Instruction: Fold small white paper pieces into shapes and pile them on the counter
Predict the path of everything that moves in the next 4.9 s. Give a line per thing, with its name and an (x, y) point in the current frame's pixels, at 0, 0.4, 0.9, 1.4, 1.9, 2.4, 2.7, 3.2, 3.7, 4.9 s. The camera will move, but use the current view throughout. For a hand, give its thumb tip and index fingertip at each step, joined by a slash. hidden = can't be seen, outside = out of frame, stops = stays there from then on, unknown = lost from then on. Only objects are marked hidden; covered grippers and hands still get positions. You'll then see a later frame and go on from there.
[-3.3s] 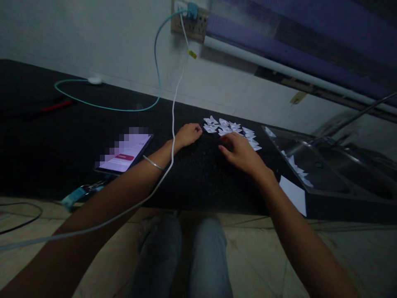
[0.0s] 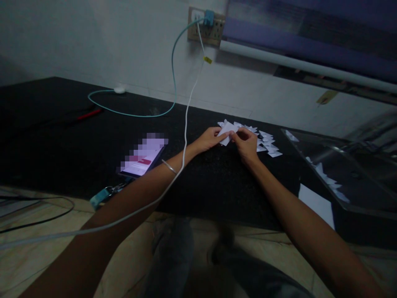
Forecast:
left hand: (231, 133)/(228, 138) (229, 134)/(228, 138) (229, 135)/(228, 138) (228, 137)/(226, 140) (226, 134)/(221, 140) (228, 134)/(221, 144) (228, 133)/(222, 144) (228, 134)/(224, 144) (227, 130)/(222, 144) (218, 136)/(225, 132)
right hand: (229, 131)/(234, 135) (229, 131)/(231, 139) (229, 132)/(231, 140) (232, 130)/(235, 139) (229, 132)/(230, 141) (232, 131)/(234, 142) (230, 132)/(231, 143) (227, 136)/(228, 144) stops

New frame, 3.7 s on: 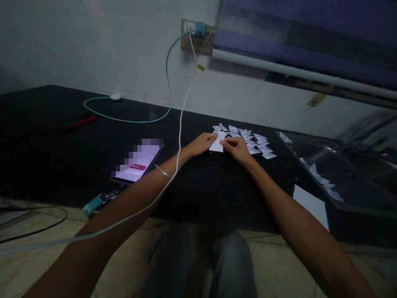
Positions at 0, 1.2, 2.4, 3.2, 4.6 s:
left hand: (222, 134)/(217, 147) (213, 140)/(219, 135) (214, 132)/(218, 136) (222, 141)/(217, 151) (225, 138)/(217, 148)
right hand: (219, 142)/(221, 148) (222, 140)/(223, 146) (223, 139)/(223, 137) (223, 136)/(223, 141) (219, 143)/(223, 149)

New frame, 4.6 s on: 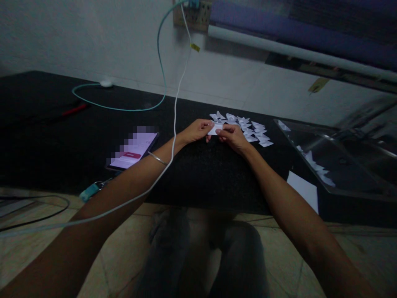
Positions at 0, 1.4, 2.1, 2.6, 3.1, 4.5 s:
right hand: (215, 131)/(219, 137) (216, 125)/(216, 137) (217, 127)/(216, 141) (207, 138)/(211, 122) (214, 130)/(211, 128) (220, 124)/(217, 126)

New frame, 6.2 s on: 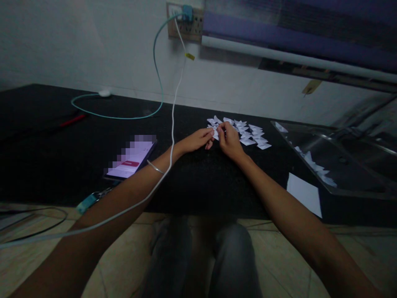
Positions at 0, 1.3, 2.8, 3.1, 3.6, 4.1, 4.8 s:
small white paper sheet: (215, 132) (216, 133) (215, 134) (215, 134) (214, 133) (215, 124) (213, 133)
left hand: (216, 133)/(213, 142) (214, 139)/(211, 144) (217, 131)/(211, 141) (217, 132)/(212, 142) (218, 132)/(211, 138) (213, 119)/(212, 133) (214, 131)/(209, 137)

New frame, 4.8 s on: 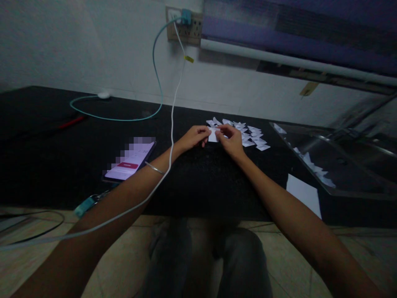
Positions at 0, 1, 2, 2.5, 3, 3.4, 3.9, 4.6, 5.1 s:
left hand: (214, 132)/(208, 139) (210, 135)/(209, 139) (211, 130)/(209, 137) (214, 131)/(207, 137) (213, 133)/(208, 139) (214, 136)/(209, 146) (213, 136)/(208, 147) (212, 137)/(207, 142) (214, 138)/(211, 141)
right hand: (214, 131)/(215, 129) (214, 133)/(214, 134) (211, 139)/(206, 138) (216, 130)/(214, 134) (209, 139)/(215, 149) (211, 137)/(216, 149) (213, 137)/(213, 137) (210, 142)/(211, 140) (210, 140)/(213, 141)

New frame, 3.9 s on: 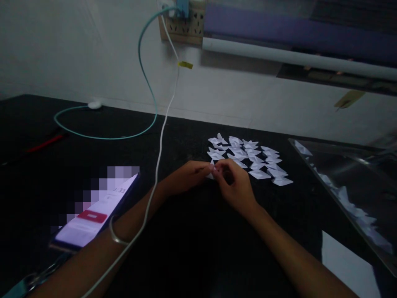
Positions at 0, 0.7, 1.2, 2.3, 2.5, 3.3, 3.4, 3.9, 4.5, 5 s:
small white paper sheet: (212, 171) (211, 170) (210, 177) (213, 165) (211, 161) (210, 158) stops
left hand: (213, 168)/(207, 180) (213, 167)/(207, 171) (214, 171)/(211, 173) (214, 170)/(207, 181) (214, 166)/(206, 177) (214, 162)/(207, 172) (215, 162)/(207, 172) (215, 161)/(204, 175) (214, 164)/(208, 175) (215, 155)/(207, 173)
right hand: (213, 170)/(214, 169) (209, 176)/(211, 171) (209, 178)/(213, 175) (216, 162)/(214, 159) (218, 164)/(212, 157) (211, 172)/(210, 153) (211, 172)/(211, 153) (212, 172)/(209, 160) (215, 170)/(208, 161) (210, 174)/(205, 161)

